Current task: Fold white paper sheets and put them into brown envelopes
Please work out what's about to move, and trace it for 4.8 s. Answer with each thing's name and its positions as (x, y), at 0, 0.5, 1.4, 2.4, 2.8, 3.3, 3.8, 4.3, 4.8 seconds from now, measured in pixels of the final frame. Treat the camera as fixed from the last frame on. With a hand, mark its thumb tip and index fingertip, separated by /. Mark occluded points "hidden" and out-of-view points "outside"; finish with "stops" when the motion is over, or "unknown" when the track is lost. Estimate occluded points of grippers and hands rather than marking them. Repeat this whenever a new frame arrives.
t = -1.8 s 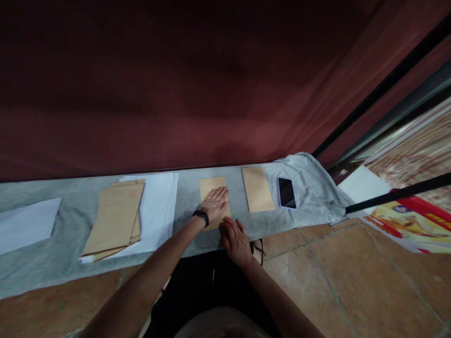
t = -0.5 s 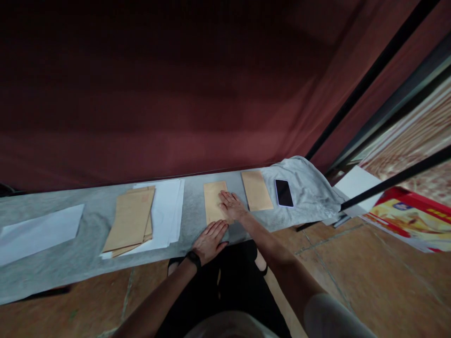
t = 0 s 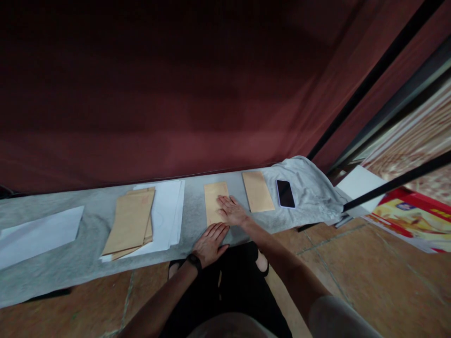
left hand: (227, 246)/(229, 229) (226, 241)/(230, 227) (231, 202)/(229, 190) (223, 237)/(228, 225) (224, 238)/(229, 226) (224, 235)/(228, 223) (231, 204)/(230, 192) (227, 217)/(228, 205) (222, 244)/(223, 227)
right hand: (220, 211)/(217, 201) (229, 240)/(226, 224) (231, 236)/(226, 224) (234, 216)/(234, 215) (234, 217)/(234, 220) (230, 236)/(227, 225) (228, 240)/(227, 226) (228, 239)/(227, 226) (221, 233)/(222, 221)

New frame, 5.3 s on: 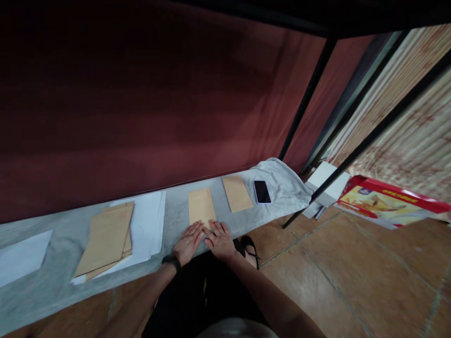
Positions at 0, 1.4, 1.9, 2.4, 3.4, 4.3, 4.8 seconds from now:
brown envelope: (202, 208) (202, 209) (202, 210) (201, 209) (203, 210) (222, 196) (238, 192)
left hand: (203, 236)/(205, 225) (204, 227)/(206, 216) (203, 246)/(205, 231) (205, 249)/(206, 231) (194, 231)/(189, 223) (206, 225)/(205, 223) (199, 236)/(198, 233)
right hand: (205, 242)/(204, 229) (207, 242)/(204, 231) (214, 238)/(213, 226) (216, 224)/(214, 224) (211, 225)/(215, 226) (227, 213)/(231, 219) (241, 205)/(244, 207)

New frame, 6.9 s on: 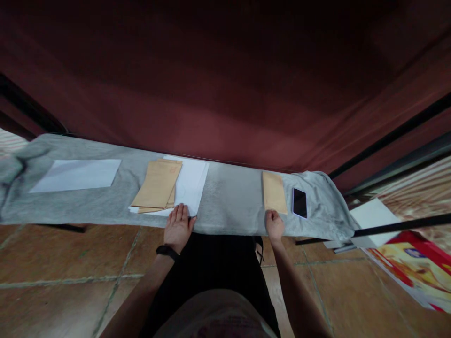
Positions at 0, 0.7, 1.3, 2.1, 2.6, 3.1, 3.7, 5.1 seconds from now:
white paper sheet: (183, 186) (186, 187) (186, 187) (217, 194) (229, 195) (232, 193) stops
left hand: (194, 217)/(189, 206) (179, 211)/(178, 212) (176, 201)/(170, 206) (230, 227)/(230, 223) (225, 217)/(223, 204) (228, 212)/(227, 200) (224, 205)/(224, 194) (218, 212)/(212, 200)
right hand: (270, 213)/(267, 215) (270, 215)/(267, 215) (269, 215)/(266, 215) (229, 207)/(227, 208) (245, 206)/(245, 202) (248, 204)/(249, 198) (228, 202)/(230, 193) (243, 214)/(250, 204)

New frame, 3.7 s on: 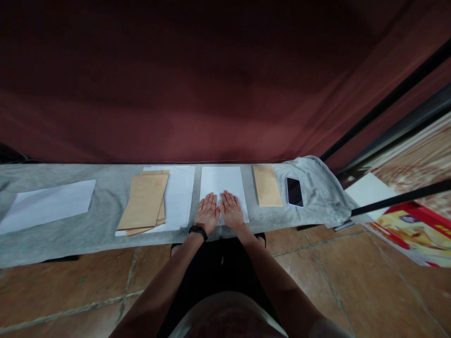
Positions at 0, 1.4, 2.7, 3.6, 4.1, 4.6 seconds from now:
left hand: (217, 209)/(216, 197) (211, 218)/(203, 206) (211, 176)/(204, 169) (213, 211)/(206, 199) (214, 221)/(209, 208) (222, 226)/(219, 212)
right hand: (220, 205)/(221, 195) (237, 215)/(244, 203) (231, 174)/(238, 168) (227, 209)/(234, 197) (238, 214)/(246, 203) (232, 221)/(235, 208)

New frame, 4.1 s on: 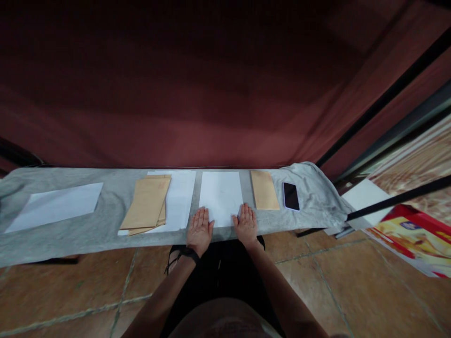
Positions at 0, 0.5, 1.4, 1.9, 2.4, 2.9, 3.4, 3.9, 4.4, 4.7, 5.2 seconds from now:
left hand: (212, 223)/(208, 210) (220, 228)/(218, 214) (226, 208)/(221, 197) (217, 211)/(211, 199) (217, 210)/(210, 199) (216, 211)/(209, 200) (221, 226)/(222, 214) (222, 209)/(221, 199) (216, 188)/(214, 180) (217, 183)/(214, 176) (214, 187)/(207, 179)
right hand: (235, 217)/(244, 206) (230, 223)/(233, 211) (236, 223)/(242, 211) (225, 210)/(226, 200) (231, 209)/(238, 198) (239, 217)/(245, 206) (227, 227)/(228, 214) (231, 209)/(231, 201) (225, 188)/(226, 181) (227, 181)/(229, 175) (230, 183)/(236, 176)

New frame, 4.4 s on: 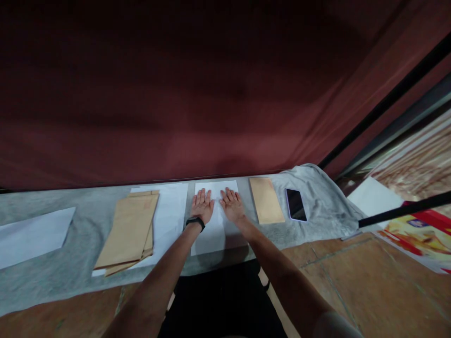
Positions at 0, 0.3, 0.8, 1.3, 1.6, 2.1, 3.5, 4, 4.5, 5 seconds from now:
left hand: (212, 202)/(209, 192) (213, 196)/(209, 188) (209, 201)/(202, 192) (208, 254)/(209, 237) (201, 254)/(209, 239) (195, 260)/(206, 246) (198, 240)/(198, 239) (198, 233)/(196, 225) (200, 234)/(189, 217) (219, 228)/(216, 214)
right hand: (222, 201)/(223, 193) (224, 193)/(226, 185) (227, 195)/(234, 186) (235, 241)/(237, 225) (235, 242)/(238, 227) (241, 255)/(241, 237) (248, 232)/(246, 233) (246, 226)/(245, 224) (248, 226)/(246, 218) (224, 226)/(222, 215)

